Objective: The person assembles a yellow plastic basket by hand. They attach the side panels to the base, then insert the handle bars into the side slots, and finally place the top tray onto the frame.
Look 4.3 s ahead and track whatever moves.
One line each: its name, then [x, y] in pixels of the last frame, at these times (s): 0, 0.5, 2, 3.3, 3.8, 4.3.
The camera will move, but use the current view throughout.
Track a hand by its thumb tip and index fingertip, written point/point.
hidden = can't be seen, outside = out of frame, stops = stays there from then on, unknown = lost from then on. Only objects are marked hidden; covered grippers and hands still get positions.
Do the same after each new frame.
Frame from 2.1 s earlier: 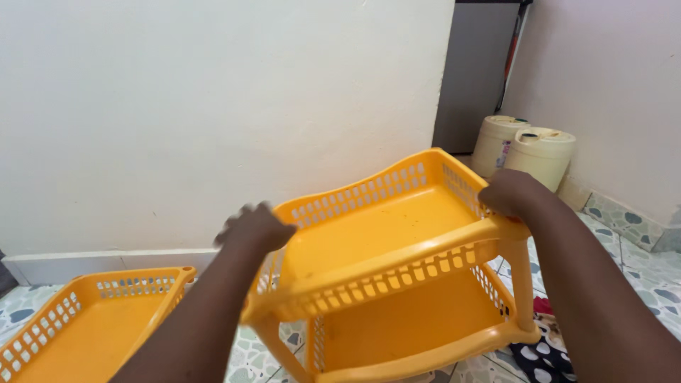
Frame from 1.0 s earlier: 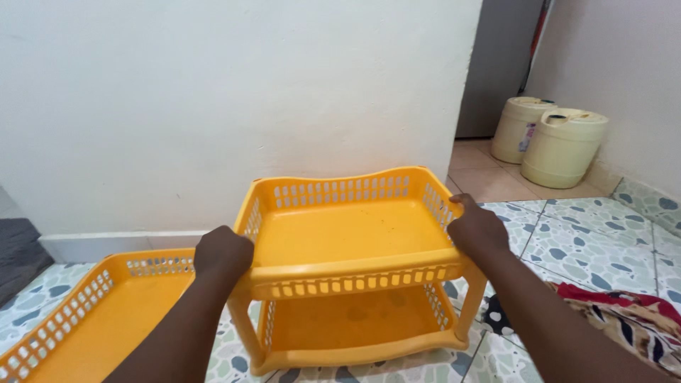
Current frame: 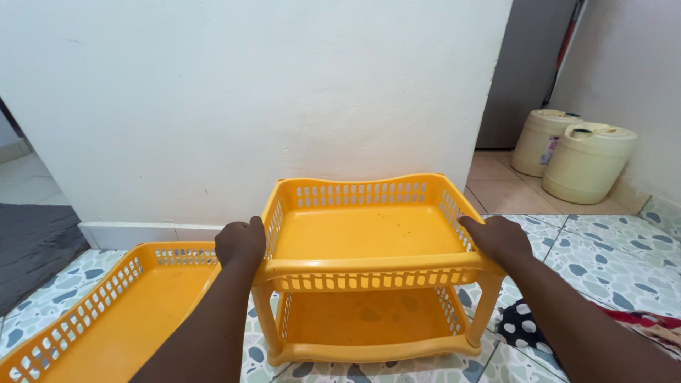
yellow two-tier plastic basket rack: [370, 268] [369, 266] [383, 262] [391, 257] [389, 259] [349, 263]
left hand: [256, 218]/[255, 237] [261, 224]/[258, 237] [273, 231]/[290, 246] [273, 248]/[294, 259] [275, 234]/[294, 254] [239, 246]/[242, 255]
right hand: [462, 218]/[482, 241] [442, 212]/[470, 210] [262, 125]/[264, 170] [236, 91]/[247, 144] [277, 198]/[274, 229] [472, 205]/[479, 219]

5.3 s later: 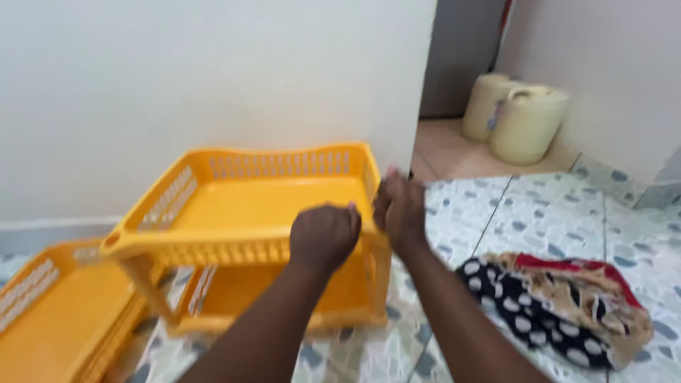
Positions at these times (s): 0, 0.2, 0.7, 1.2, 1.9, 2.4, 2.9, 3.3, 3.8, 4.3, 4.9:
yellow two-tier plastic basket rack: [261, 239] [261, 239] [258, 241] [259, 242] [250, 247] [250, 260] [261, 264] [263, 259] stops
left hand: [356, 208]/[341, 233] [356, 207]/[338, 228] [355, 207]/[337, 233] [354, 213]/[338, 237] [352, 213]/[335, 238] [352, 198]/[339, 216] [395, 258]/[382, 232] [400, 263]/[398, 242] [384, 265]/[380, 268] [389, 266]/[381, 271] [400, 259]/[391, 252]
right hand: [393, 163]/[396, 198] [397, 156]/[401, 193] [376, 127]/[369, 163] [420, 22]/[416, 88] [370, 169]/[381, 174] [369, 242]/[367, 248] [441, 194]/[433, 195] [440, 115]/[435, 151] [501, 25]/[493, 70] [446, 102]/[451, 135] [412, 153]/[418, 180]

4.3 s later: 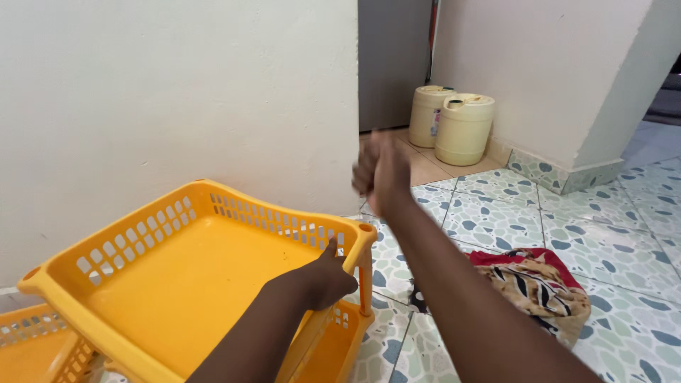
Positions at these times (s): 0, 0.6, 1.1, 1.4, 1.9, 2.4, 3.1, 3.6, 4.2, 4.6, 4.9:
yellow two-tier plastic basket rack: [208, 301] [208, 306] [191, 301] [224, 318] [287, 293] [315, 292] [337, 274] [353, 274] [333, 288] [334, 286] [348, 277]
left hand: [345, 293]/[338, 298] [354, 285]/[346, 277] [315, 211]/[311, 215] [222, 229]/[202, 206] [155, 247]/[142, 272] [192, 272]/[192, 295] [195, 240]/[212, 253] [206, 308]/[206, 289] [205, 297]/[205, 286] [204, 295]/[207, 283] [199, 283]/[201, 265]
right hand: [378, 128]/[387, 159] [355, 177]/[364, 204] [324, 223]/[351, 205] [346, 235]/[366, 201] [360, 205]/[363, 189] [314, 209]/[322, 201] [238, 330]/[241, 289] [60, 94]/[102, 130] [117, 244]/[138, 236] [104, 227]/[128, 223] [88, 284]/[108, 276]

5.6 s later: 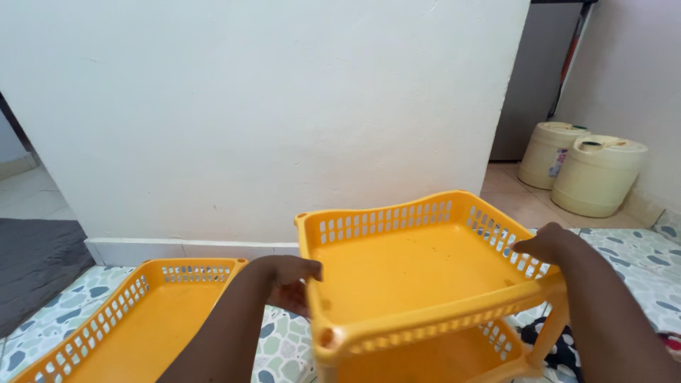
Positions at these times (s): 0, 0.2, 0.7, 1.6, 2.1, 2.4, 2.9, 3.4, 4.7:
yellow two-tier plastic basket rack: [426, 298] [399, 292] [384, 287] [396, 290] [386, 287] [392, 279] [395, 272] [389, 283] [381, 277]
left hand: [321, 272]/[322, 286] [290, 242]/[285, 252] [277, 247]/[277, 270] [278, 215]/[286, 217] [285, 227]/[280, 211] [290, 225]/[277, 204] [289, 243]/[282, 233] [281, 251]/[278, 261] [276, 254]/[270, 258]
right hand: [515, 249]/[542, 243] [506, 246]/[519, 233] [491, 241]/[503, 258] [511, 188]/[508, 210] [449, 208]/[474, 186] [323, 319]/[327, 286] [309, 293]/[328, 284] [301, 263]/[324, 261] [226, 382]/[231, 362]

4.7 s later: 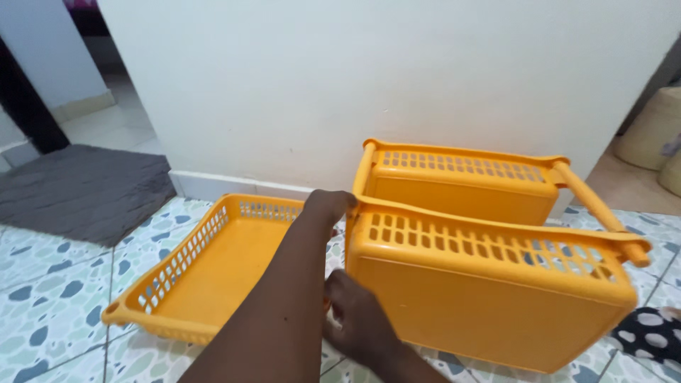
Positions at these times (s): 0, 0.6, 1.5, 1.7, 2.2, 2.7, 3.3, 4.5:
yellow plastic rod: [327, 303] [441, 180] [322, 255] [316, 265] [316, 272] [314, 286] [320, 284] [316, 274]
left hand: [354, 203]/[346, 207] [344, 171]/[321, 194] [319, 186]/[332, 190] [327, 200]/[340, 204] [346, 212]/[342, 223] [348, 228]/[347, 233] [348, 228]/[344, 235] [353, 215]/[349, 229]
right hand: [316, 311]/[320, 295] [482, 168]/[484, 170] [328, 294]/[343, 283] [308, 297]/[292, 308] [293, 307]/[297, 319] [279, 323]/[292, 332] [292, 322]/[306, 332] [384, 199]/[392, 200]

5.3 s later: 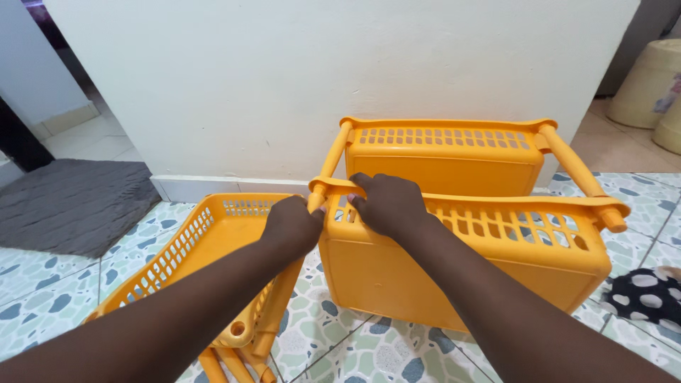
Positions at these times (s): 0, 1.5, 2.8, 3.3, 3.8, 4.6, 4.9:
yellow two-tier plastic basket rack: [458, 213] [451, 227] [450, 230] [461, 205] [477, 192] [477, 225] [456, 221]
yellow plastic rod: [285, 279] [260, 268] [258, 268] [257, 206] [268, 218] [273, 259] [275, 250]
left hand: [324, 207]/[308, 218] [316, 203]/[299, 212] [308, 201]/[294, 217] [321, 156]/[320, 180] [331, 156]/[324, 181] [317, 204]/[299, 197] [317, 205]/[298, 199]
right hand: [349, 198]/[355, 182] [340, 203]/[349, 188] [338, 207]/[347, 188] [360, 174]/[360, 140] [363, 205]/[371, 149] [341, 234]/[355, 177] [337, 238]/[353, 179]

